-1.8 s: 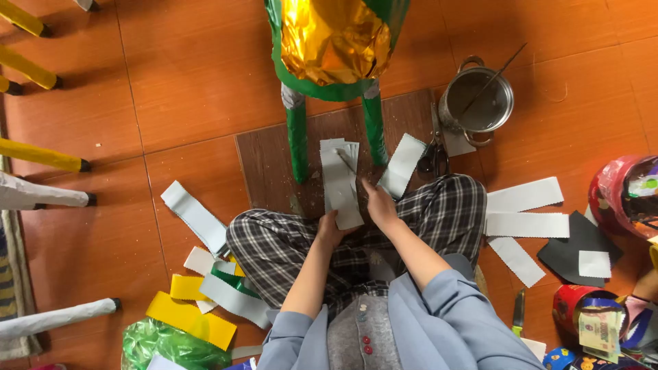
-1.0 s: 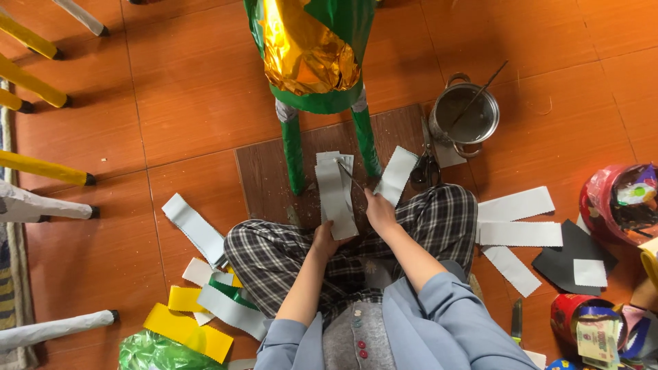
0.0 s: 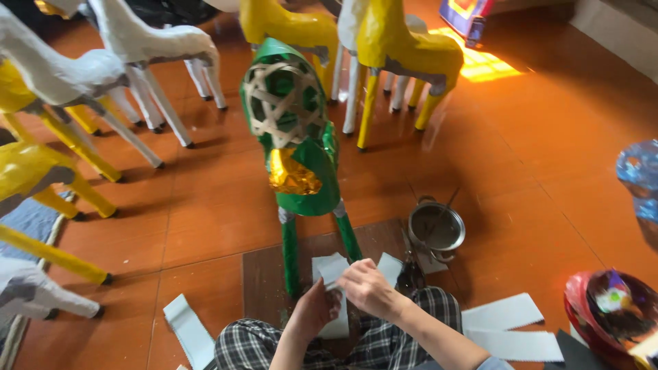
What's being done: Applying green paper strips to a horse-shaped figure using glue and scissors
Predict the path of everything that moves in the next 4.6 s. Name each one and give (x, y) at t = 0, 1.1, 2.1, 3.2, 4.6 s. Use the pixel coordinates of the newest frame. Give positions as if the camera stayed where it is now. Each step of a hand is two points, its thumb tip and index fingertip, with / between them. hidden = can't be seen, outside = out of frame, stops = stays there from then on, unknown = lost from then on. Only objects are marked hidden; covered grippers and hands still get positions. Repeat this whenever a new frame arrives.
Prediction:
thin glue stick applicator: (407, 245) (407, 245) hidden hidden (427, 235)
green paper strip with white back: (333, 272) (282, 66) (291, 66) hidden (267, 74)
left hand: (321, 278)/(339, 285) (182, 88)/(196, 51) (291, 121)/(275, 96) (293, 284)/(297, 287) (330, 318)/(312, 318)
right hand: (341, 283)/(338, 283) (361, 60)/(342, 47) (341, 90)/(330, 92) (353, 292)/(355, 280) (431, 248)/(432, 237)

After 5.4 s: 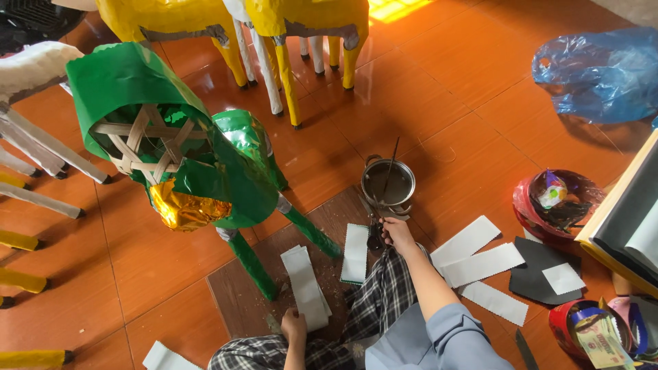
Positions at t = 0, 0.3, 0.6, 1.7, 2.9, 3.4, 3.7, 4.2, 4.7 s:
thin glue stick applicator: (376, 207) (379, 205) (382, 193) (361, 209) (308, 320) (324, 303) (276, 278) (278, 275) (291, 267)
left hand: (299, 314)/(300, 312) (295, 314)/(298, 310) (300, 306)/(298, 310) (304, 303)/(296, 299) (317, 317)/(302, 306) (293, 302)/(296, 305) (300, 308)/(302, 312) stops
right hand: (384, 223)/(377, 221) (387, 220)/(382, 216) (381, 215)/(381, 214) (381, 226)/(368, 223) (351, 332)/(344, 325) (356, 316)/(348, 309) (308, 294)/(298, 285) (312, 293)/(300, 283) (332, 292)/(313, 269)

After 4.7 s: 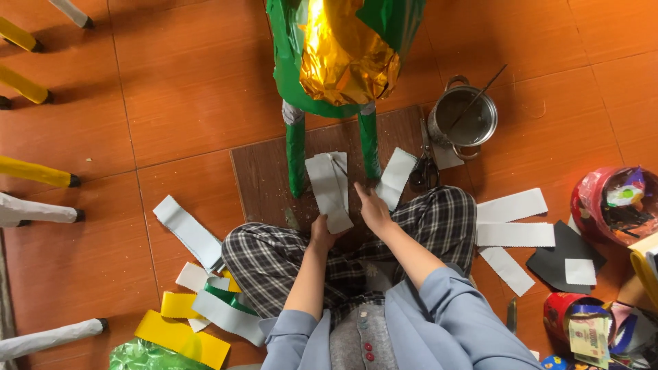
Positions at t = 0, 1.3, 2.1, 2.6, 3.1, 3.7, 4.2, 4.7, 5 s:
thin glue stick applicator: (343, 172) (373, 213) (482, 145) (476, 146) (476, 146) (476, 146) (476, 146) (476, 146) hidden
green paper strip with white back: (328, 193) (326, 181) (331, 189) (351, 194) (357, 194) (361, 202) (350, 201) (354, 180) (345, 170)
left hand: (326, 213)/(324, 213) (345, 202)/(315, 182) (340, 209)/(315, 178) (331, 191)/(340, 182) (323, 192)/(348, 193) (337, 200)/(335, 188) (336, 210)/(328, 192) (308, 202)/(303, 190) (278, 190)/(279, 187)
right hand: (369, 209)/(356, 180) (388, 235)/(378, 222) (481, 152)/(483, 138) (376, 215)/(371, 219) (388, 198)/(384, 203) (390, 195)/(388, 201) (400, 194)/(396, 199) (433, 166)/(427, 169) (433, 160)/(430, 159)

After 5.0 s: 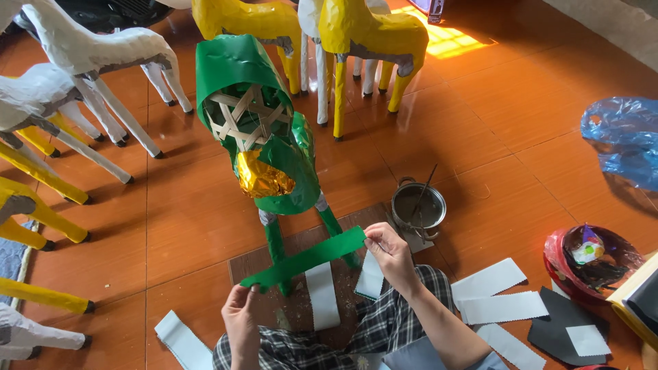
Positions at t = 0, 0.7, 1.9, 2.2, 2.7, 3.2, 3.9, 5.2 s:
green paper strip with white back: (305, 260) (282, 195) (255, 98) (251, 101) (248, 102) (245, 102) (244, 106) (238, 99)
left hand: (256, 286)/(257, 284) (189, 223)/(195, 225) (193, 84)/(213, 109) (202, 89)/(220, 107) (216, 98)/(207, 85) (247, 147)/(235, 121) (227, 153)/(224, 132) (291, 301)/(300, 299)
right hand: (365, 241)/(363, 240) (365, 152)/(371, 168) (302, 85)/(303, 106) (291, 86)/(287, 99) (281, 90)/(286, 81) (297, 103)/(281, 78) (294, 112)/(281, 83) (315, 309)/(318, 295)

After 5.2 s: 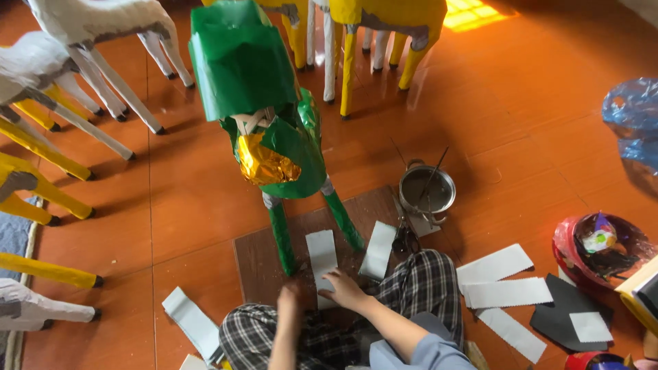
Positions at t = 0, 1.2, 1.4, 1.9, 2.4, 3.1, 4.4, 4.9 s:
thin glue stick applicator: (400, 211) (400, 211) (400, 211) (400, 211) (400, 211) (419, 209) (421, 212) (416, 209)
green paper strip with white back: (323, 262) (319, 266) (315, 268) stops
left hand: (293, 282)/(302, 281) (310, 289)/(320, 287) (316, 293)/(319, 286) stops
right hand: (317, 291)/(320, 277) (318, 309)/(312, 289) (322, 313)/(317, 296) (317, 294)/(329, 278) (371, 254)/(369, 256) (435, 216)/(433, 212) (429, 224)/(421, 224) (420, 224)/(416, 222)

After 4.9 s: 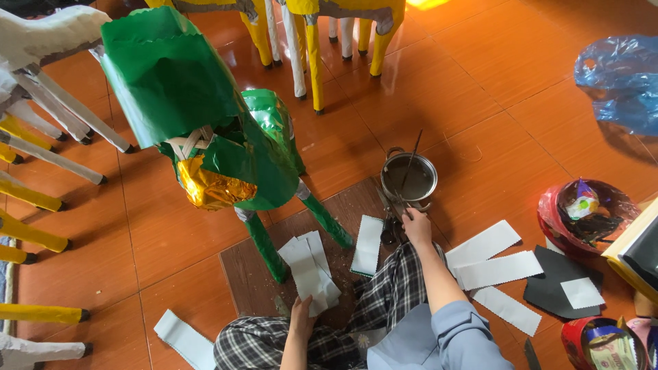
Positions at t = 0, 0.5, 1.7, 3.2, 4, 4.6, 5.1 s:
thin glue stick applicator: (400, 199) (401, 198) (317, 264) (347, 305) (304, 255) (319, 247) (324, 245)
left hand: (309, 294)/(308, 289) (309, 293)/(307, 288) (303, 283)/(298, 289) (306, 286)/(307, 291) (333, 306)/(319, 291) (311, 284)/(309, 290) (336, 298)/(326, 291)
right hand: (405, 214)/(401, 212) (408, 211)/(402, 212) (354, 275)/(349, 277) (372, 323)/(362, 317) (329, 275)/(318, 263) (344, 273)/(331, 255) (351, 267)/(341, 253)

